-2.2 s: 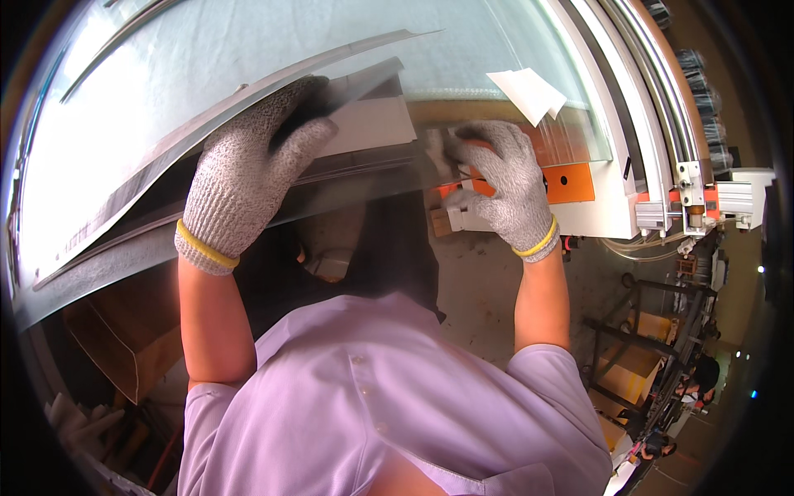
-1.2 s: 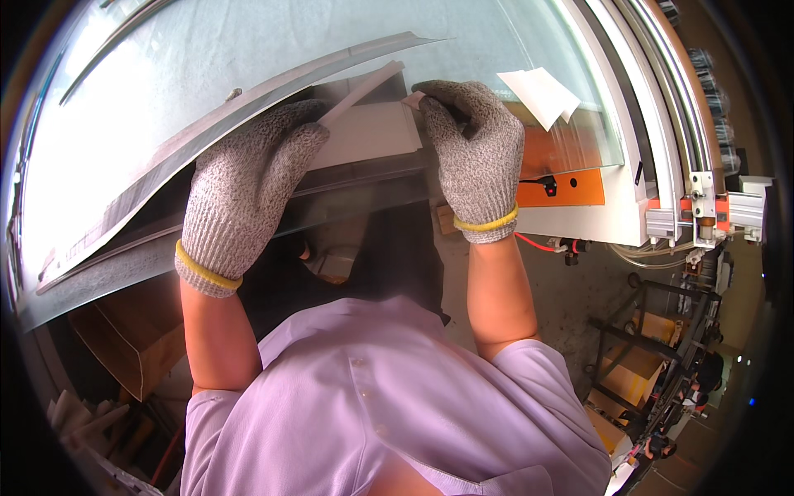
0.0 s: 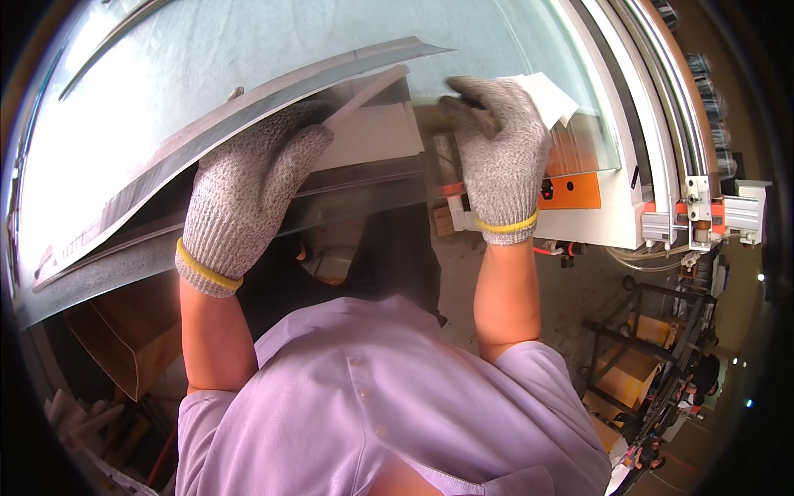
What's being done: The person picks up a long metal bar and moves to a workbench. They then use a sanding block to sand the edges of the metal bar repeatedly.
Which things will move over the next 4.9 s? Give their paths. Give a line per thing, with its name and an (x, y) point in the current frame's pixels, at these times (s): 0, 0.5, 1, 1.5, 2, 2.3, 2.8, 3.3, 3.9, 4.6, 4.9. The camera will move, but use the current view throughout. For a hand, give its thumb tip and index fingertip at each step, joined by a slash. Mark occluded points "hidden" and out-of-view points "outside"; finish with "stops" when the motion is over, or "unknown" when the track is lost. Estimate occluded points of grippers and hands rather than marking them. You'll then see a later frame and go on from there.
long gray metal strip: (164, 211) (164, 211) (164, 211) (173, 208) (215, 141) (215, 141) (214, 140) (215, 140) (216, 137) stops
white paper piece: (373, 135) (354, 141) (533, 84) stops
left hand: (310, 147)/(312, 117) (308, 147)/(308, 112) (306, 134)/(306, 98) (321, 146)/(311, 101) (332, 149)/(312, 105) (330, 149)/(312, 109) (327, 149)/(304, 113) (319, 158)/(297, 110) (322, 156)/(307, 99) stops
right hand: (446, 103)/(456, 95) (390, 150)/(394, 141) (482, 134)/(493, 111) (406, 156)/(423, 137) (474, 129)/(480, 101) (463, 182)/(468, 144) (475, 154)/(471, 136) (421, 112)/(421, 96) stops

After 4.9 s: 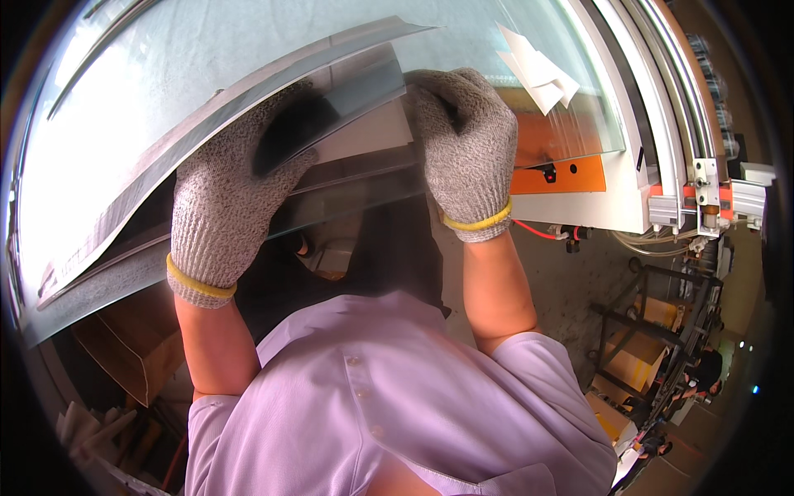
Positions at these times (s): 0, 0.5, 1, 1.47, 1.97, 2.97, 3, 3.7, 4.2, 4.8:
long gray metal strip: (198, 126) (199, 126) (199, 126) (198, 126) (191, 123) (137, 115) stops
long gray metal strip: (198, 138) (199, 137) (198, 137) (198, 137) (194, 132) (156, 122) stops
white paper piece: (370, 133) (370, 133) (370, 133) (370, 133) (370, 133) (370, 133) (370, 133) (370, 133) (370, 133) (331, 139)
small razor blade: hidden hidden hidden hidden hidden (300, 96) (300, 97) (308, 96) (318, 98) hidden
right hand: (413, 93)/(409, 82) (406, 100)/(402, 89) (413, 91)/(409, 81) (413, 96)/(411, 83) (376, 99)/(368, 83) (328, 78)/(319, 77) (329, 78)/(320, 77) (337, 78)/(326, 77) (355, 83)/(338, 76) (350, 121)/(324, 92)

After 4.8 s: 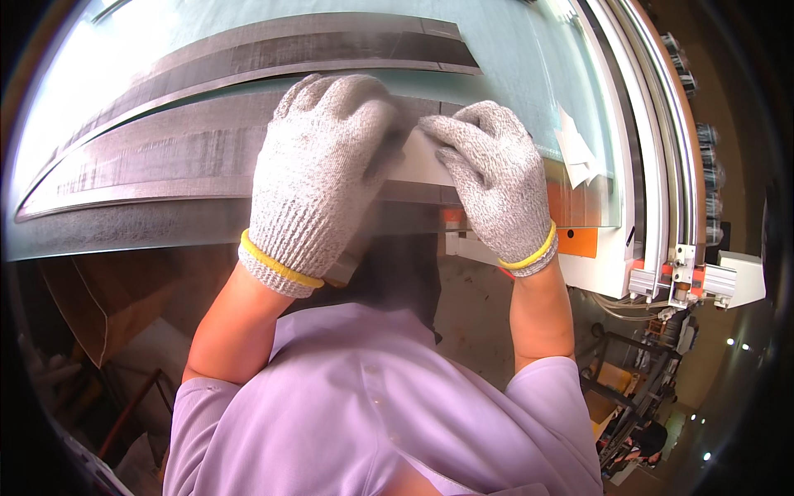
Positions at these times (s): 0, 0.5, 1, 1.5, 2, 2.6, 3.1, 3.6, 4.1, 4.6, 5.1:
long gray metal strip: (230, 150) (230, 150) (230, 150) (230, 150) (230, 150) (230, 150) (246, 91) (211, 11) (260, 38) stops
white paper piece: (421, 161) (425, 162) (420, 161) (456, 163) (481, 175) (577, 145) stops
small razor blade: hidden hidden hidden (520, 131) (520, 131) (520, 131) (520, 131) (520, 131) (520, 131) (502, 209) (468, 116)
left hand: (386, 146)/(387, 117) (390, 146)/(388, 118) (400, 184)/(399, 94) (385, 194)/(396, 71) (377, 192)/(388, 72) (383, 190)/(392, 76) (231, 172)/(182, 106) (65, 83)/(77, 49) (143, 80)/(157, 57) (398, 211)/(431, 163) (411, 215)/(423, 170)
right hand: (441, 152)/(434, 120) (445, 148)/(440, 136) (427, 130)/(430, 117) (619, 167)/(624, 164) (504, 150)/(503, 122) (491, 195)/(497, 140) (577, 133)/(562, 88) (503, 47)/(491, 20) (513, 96)/(517, 79) (506, 229)/(512, 210) (459, 127)/(453, 95)

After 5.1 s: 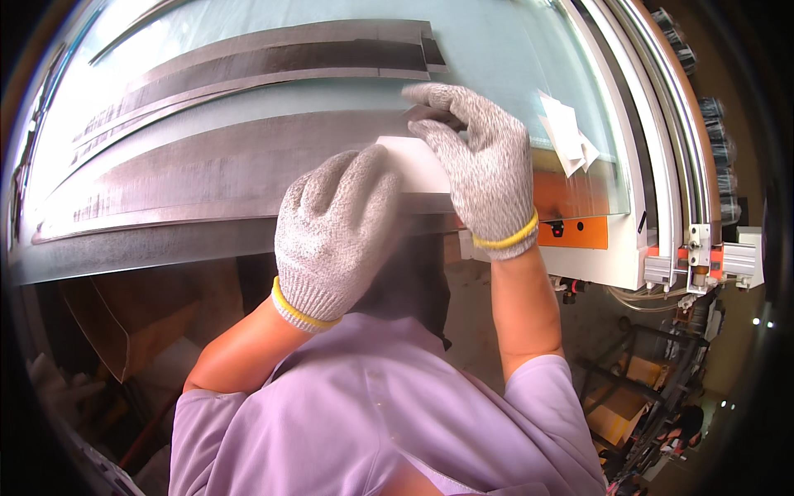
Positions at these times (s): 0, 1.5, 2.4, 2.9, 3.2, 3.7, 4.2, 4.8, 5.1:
white paper piece: (417, 164) (417, 164) (417, 164) (401, 176) (408, 171) (483, 156) (468, 146) (551, 121) (551, 121)
small razor blade: (419, 114) (393, 132) hidden hidden hidden (476, 107) stops
left hand: (391, 221)/(392, 175) (402, 223)/(398, 173) (403, 222)/(401, 181) (367, 222)/(356, 182) (370, 223)/(359, 183) (371, 222)/(359, 182) (360, 218)/(350, 180) (355, 209)/(344, 174) (353, 202)/(341, 167)
right hand: (424, 127)/(413, 96) (411, 125)/(403, 120) (439, 117)/(446, 96) (409, 144)/(408, 134) (419, 149)/(416, 126) (494, 141)/(492, 132) (464, 177)/(491, 134) (483, 182)/(495, 136) (464, 211)/(459, 178)

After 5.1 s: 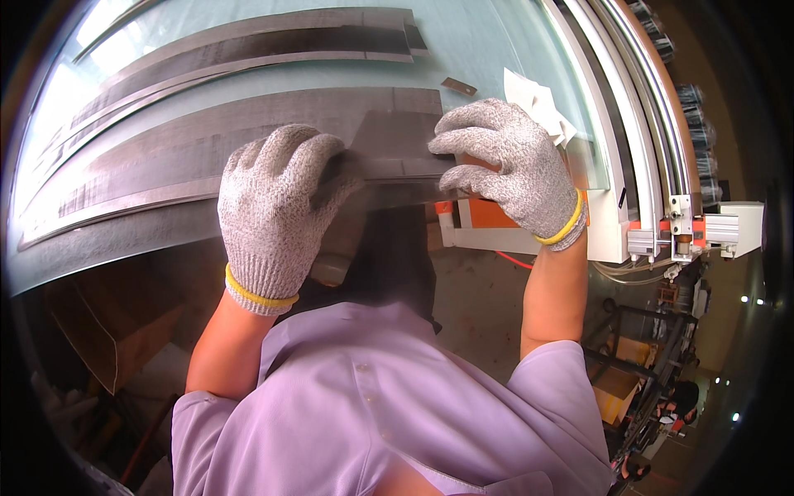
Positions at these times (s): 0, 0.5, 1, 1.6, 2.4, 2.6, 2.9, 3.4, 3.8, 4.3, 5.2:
long gray metal strip: (217, 151) (239, 141) outside (240, 41) stops
small razor blade: (458, 87) (458, 87) (458, 87) (476, 190) (442, 116) stops
left hand: (343, 179)/(331, 144) (270, 193)/(236, 131) unknown
right hand: (451, 184)/(445, 152) (477, 130)/(479, 116) (496, 52)/(509, 37) (488, 195)/(497, 181) (453, 124)/(451, 112) (452, 124)/(451, 112) (451, 125)/(452, 114) (451, 125)/(453, 117) (444, 139)/(446, 128) (447, 131)/(450, 121) (444, 147)/(442, 127)

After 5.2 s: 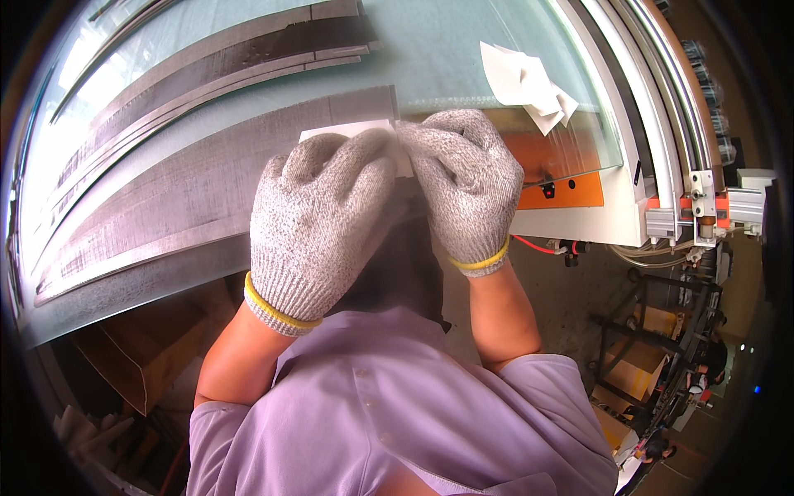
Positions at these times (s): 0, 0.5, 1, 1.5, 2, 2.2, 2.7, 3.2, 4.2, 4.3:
white paper piece: (355, 140) (355, 140) (355, 140) (355, 140) (355, 140) (355, 140) (359, 148) (343, 152) (519, 78) (519, 78)
small razor blade: (400, 120) (400, 121) (400, 121) (440, 108) (476, 98) (476, 98) hidden hidden (449, 181) (453, 181)
left hand: (383, 208)/(381, 166) (381, 210)/(385, 166) (380, 209)/(383, 165) (381, 208)/(383, 166) (387, 205)/(385, 170) (388, 205)/(384, 171) (344, 200)/(323, 118) (342, 198)/(291, 96) (319, 192)/(289, 103) (318, 193)/(289, 104)
right hand: (416, 150)/(407, 128) (415, 137)/(417, 120) (414, 133)/(416, 119) (427, 122)/(429, 112) (418, 147)/(403, 122) (416, 136)/(419, 121) (403, 127)/(413, 120) (389, 147)/(397, 130) (474, 206)/(475, 186) (474, 202)/(476, 185)

